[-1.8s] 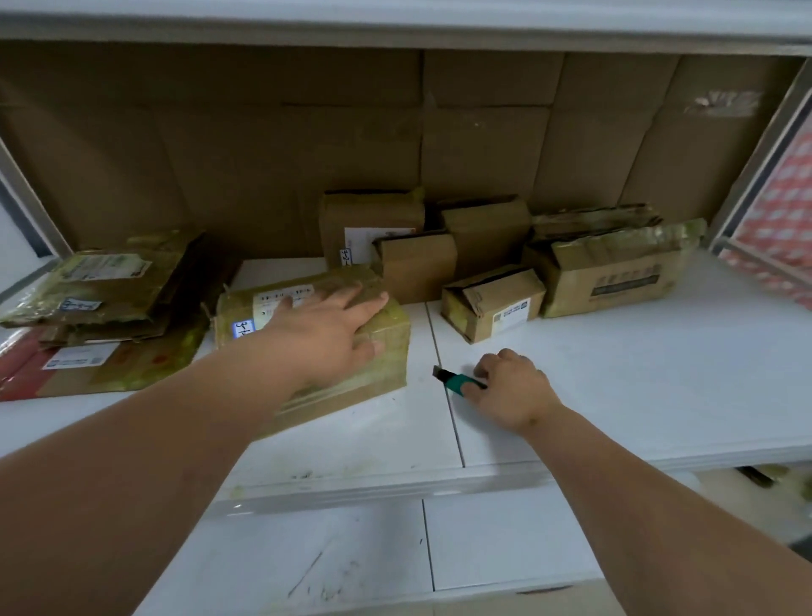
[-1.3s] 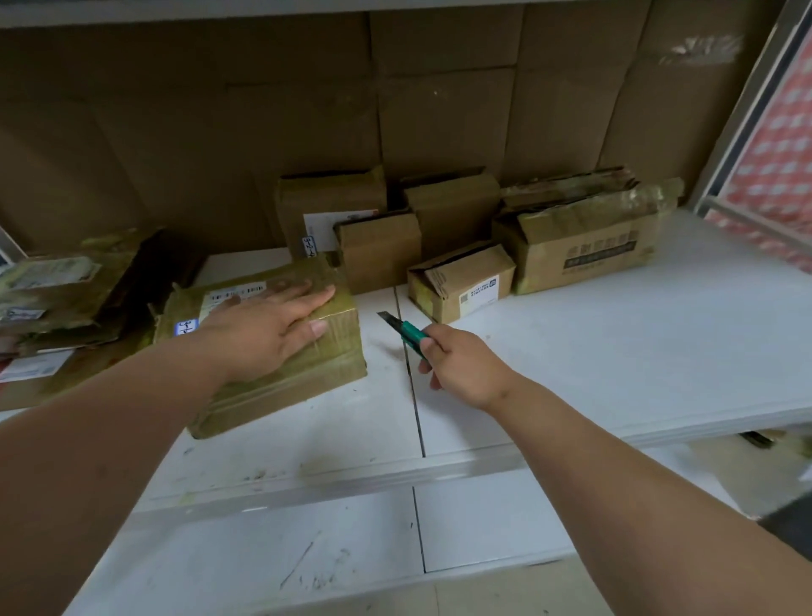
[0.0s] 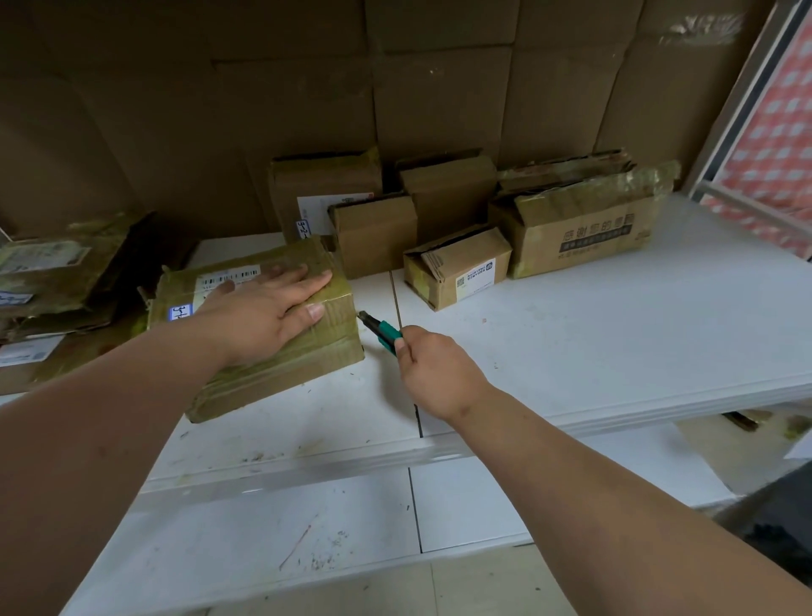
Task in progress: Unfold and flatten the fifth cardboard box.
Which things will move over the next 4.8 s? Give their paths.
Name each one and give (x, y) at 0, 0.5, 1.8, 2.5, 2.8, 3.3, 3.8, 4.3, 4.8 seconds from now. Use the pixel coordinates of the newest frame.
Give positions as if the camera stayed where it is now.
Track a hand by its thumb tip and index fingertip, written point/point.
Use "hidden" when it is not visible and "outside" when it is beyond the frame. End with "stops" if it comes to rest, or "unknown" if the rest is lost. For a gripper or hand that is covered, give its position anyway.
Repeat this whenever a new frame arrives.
yellow-taped cardboard box with white and blue labels: (260, 328) (259, 328) (245, 326) (249, 331) (249, 331) (249, 332) (253, 318) (235, 318) (251, 313)
green utility knife: (391, 338) (390, 352) (413, 369) (368, 376) (355, 374) (314, 398) (317, 406) (323, 400) (339, 413)
left hand: (318, 305)/(329, 270) (318, 304)/(328, 267) (272, 299)/(273, 277) (254, 317)/(260, 284) (254, 313)/(261, 283) (259, 308)/(263, 282) (280, 305)/(266, 272) (232, 349)/(259, 291) (273, 330)/(277, 277)
right hand: (396, 338)/(398, 352) (402, 359)/(402, 369) (413, 345)/(401, 358) (379, 352)/(353, 353) (369, 353)/(344, 350) (322, 369)/(301, 373) (305, 379)/(289, 383) (306, 375)/(295, 381) (320, 391)/(307, 399)

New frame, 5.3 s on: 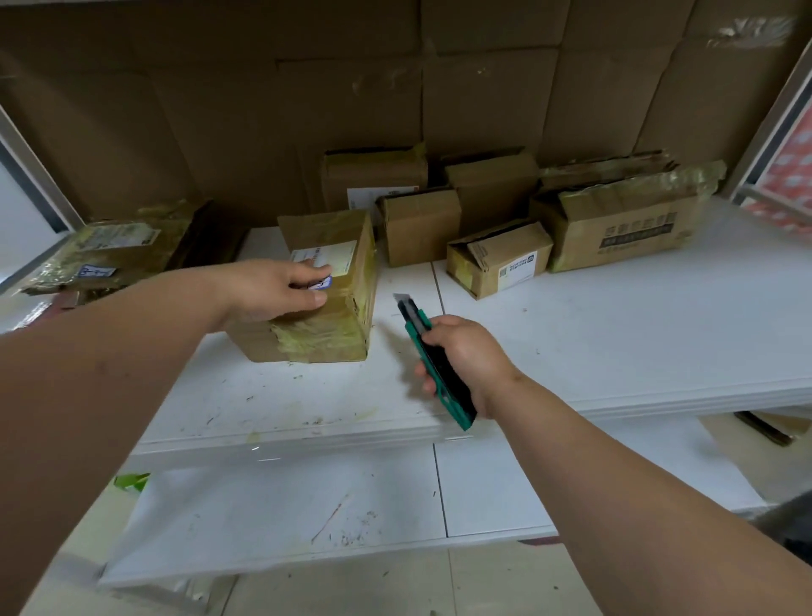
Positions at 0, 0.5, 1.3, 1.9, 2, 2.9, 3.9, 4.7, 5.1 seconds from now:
yellow-taped cardboard box with white and blue labels: (312, 290) (315, 290) (316, 290) (315, 288) (316, 287) (349, 292) (340, 289) (337, 274) (354, 286)
green utility knife: (435, 363) (388, 342) (381, 357) (430, 335) (440, 342) stops
left hand: (331, 293)/(335, 267) (332, 300)/(338, 266) (332, 301)/(336, 266) (365, 299)/(333, 275) (370, 305)/(331, 277) (288, 325)/(326, 267) (283, 264)/(298, 275) (262, 224)/(252, 228) (332, 280)/(288, 244)
right hand: (426, 334)/(413, 338) (399, 342)/(378, 326) (396, 363)/(393, 380) (444, 342)/(433, 345) (451, 345)/(440, 330) (415, 306)/(430, 242) (407, 260)/(419, 210) (373, 274)/(417, 241) (397, 281)/(419, 254)

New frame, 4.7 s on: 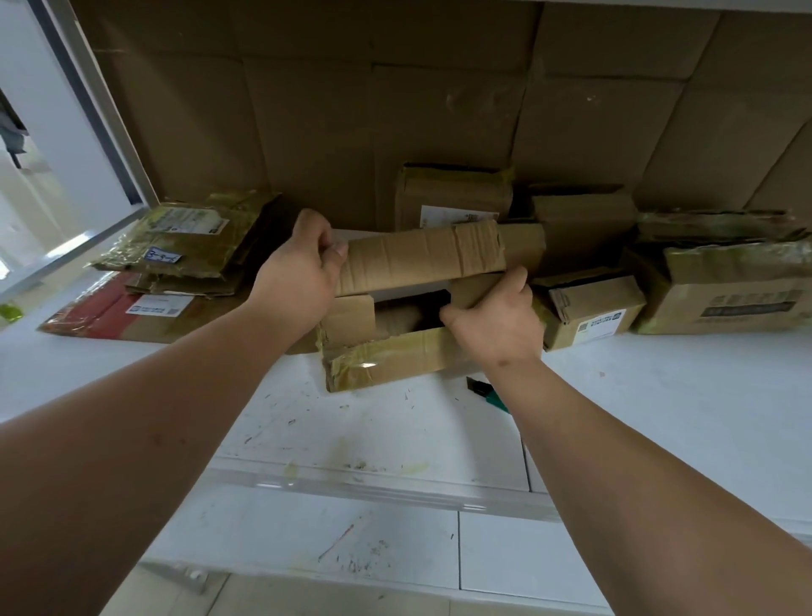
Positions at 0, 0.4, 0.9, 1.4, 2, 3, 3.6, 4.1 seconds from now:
yellow-taped cardboard box with white and blue labels: (406, 305) (422, 321) (407, 334) (389, 329) (391, 351) (394, 390) stops
left hand: (339, 241)/(327, 245) (402, 313)/(362, 266) (369, 328)/(358, 263) (332, 320)/(372, 270) (338, 379)/(384, 349) (380, 394)/(361, 347) (398, 379)/(384, 315) (401, 380)/(375, 319)
right hand: (443, 309)/(497, 280) (469, 322)/(496, 294) (496, 311)/(498, 303) (503, 315)/(489, 312) (511, 427)/(516, 380) (422, 378)/(446, 342) (411, 369)/(430, 330) (409, 369)/(453, 321)

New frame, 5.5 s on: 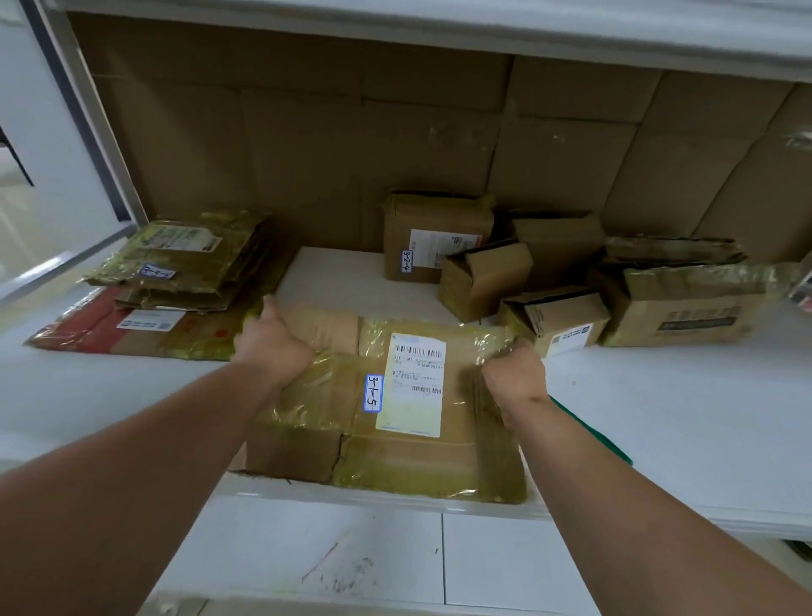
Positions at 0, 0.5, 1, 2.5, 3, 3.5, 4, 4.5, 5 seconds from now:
yellow-taped cardboard box with white and blue labels: (383, 404) (397, 295) (376, 374) (376, 400) (377, 398) (356, 354) (331, 264) (244, 247) (231, 268)
left hand: (295, 359)/(263, 292) (278, 276)/(284, 274) (299, 413)/(292, 399) (368, 405)/(365, 345) (342, 382)/(342, 341) (319, 346)/(264, 293) (247, 308)/(223, 228) (138, 252)/(150, 238) (157, 285)/(143, 234)
right hand: (499, 369)/(505, 347) (522, 307)/(519, 288) (438, 400)/(449, 384) (413, 380)/(445, 334) (439, 375)/(447, 368) (432, 333)/(432, 312) (387, 283)/(380, 268) (265, 266)/(262, 243) (210, 278)/(232, 243)

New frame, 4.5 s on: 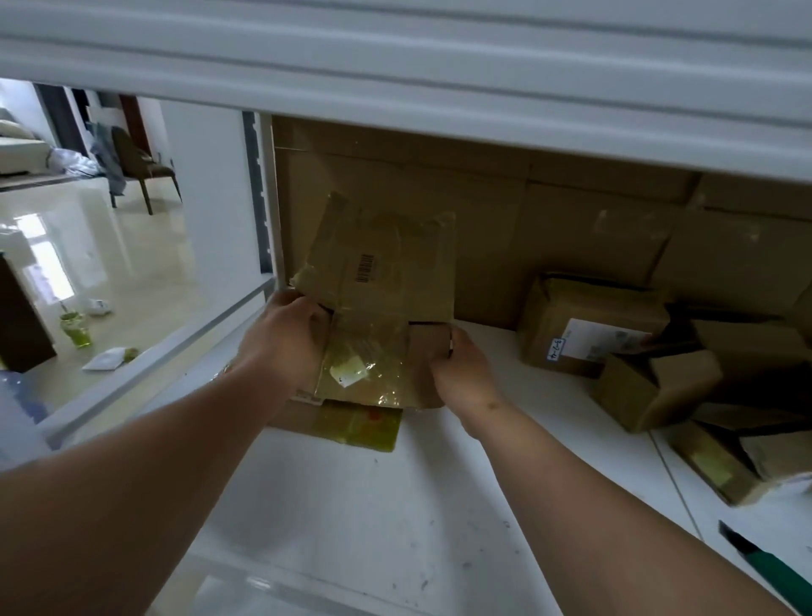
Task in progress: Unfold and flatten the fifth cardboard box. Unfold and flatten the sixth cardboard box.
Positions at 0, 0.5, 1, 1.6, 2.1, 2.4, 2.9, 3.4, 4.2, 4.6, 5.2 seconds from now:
yellow-taped cardboard box with white and blue labels: (374, 311) (349, 325) (343, 322) (342, 328) (329, 319) (338, 318) stops
small cardboard box with white QR label: (749, 460) (749, 460) (749, 460) (749, 460) (749, 460) (749, 460) (730, 441) (711, 456) (706, 453) (647, 466) (631, 480)
left hand: (316, 326)/(326, 312) (316, 355)/(308, 301) (322, 370)/(335, 321) (353, 391)/(333, 338) (374, 378)/(354, 324) (439, 396)/(413, 337) (619, 451)/(589, 392) (676, 469)/(654, 408) (808, 526)/(740, 397) (743, 531)/(701, 422) (696, 550)/(674, 425)
right hand: (439, 355)/(431, 326) (370, 354)/(387, 317) (335, 396)/(364, 335) (347, 401)/(363, 340) (372, 404)/(390, 342) (458, 404)/(461, 371) (727, 479)/(705, 436) (792, 505)/(759, 450) outside (797, 518)/(773, 474) (770, 507)/(775, 440)

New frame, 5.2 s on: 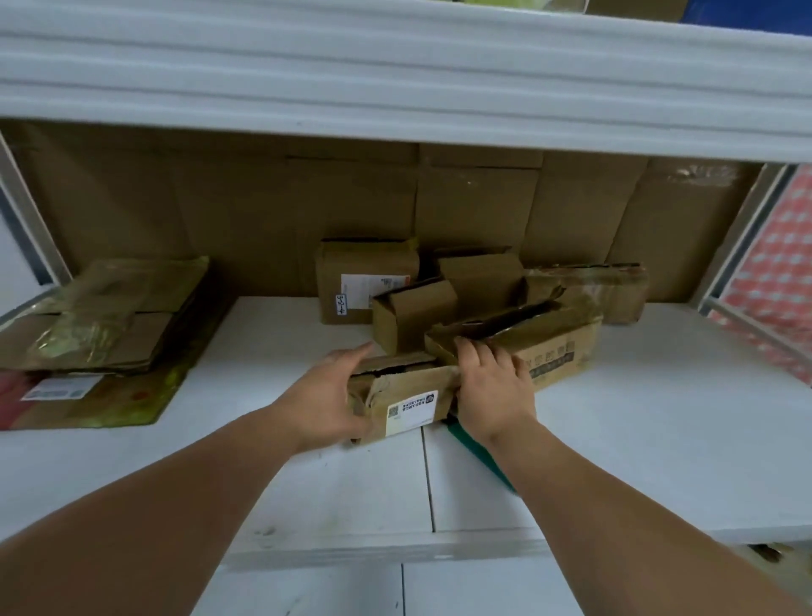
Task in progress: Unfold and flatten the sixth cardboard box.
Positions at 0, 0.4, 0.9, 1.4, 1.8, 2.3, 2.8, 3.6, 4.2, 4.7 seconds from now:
small cardboard box with white QR label: (403, 398) (410, 383) (420, 389) (420, 386) (416, 373) (354, 370) (365, 383) (358, 406) (362, 403) (360, 399)
long cardboard box with black print: (523, 343) (528, 329) (529, 328) (524, 321) (531, 318) (580, 332) stops
left hand: (380, 428)/(375, 339) (395, 420)/(389, 340) (407, 419)/(404, 371) (403, 411)/(404, 370) (400, 398)/(401, 364) (337, 397)/(338, 362) (338, 402)/(338, 374) (349, 392)/(347, 369) (327, 445)/(337, 360) (329, 445)/(330, 341)
right hand: (454, 385)/(454, 335) (463, 371)/(478, 328) (467, 387)/(478, 340) (492, 382)/(489, 343) (512, 383)/(507, 348) (547, 382)/(546, 353) (422, 401)/(409, 361) (412, 404)/(407, 402) (432, 383)/(425, 381) (400, 392)/(398, 395)

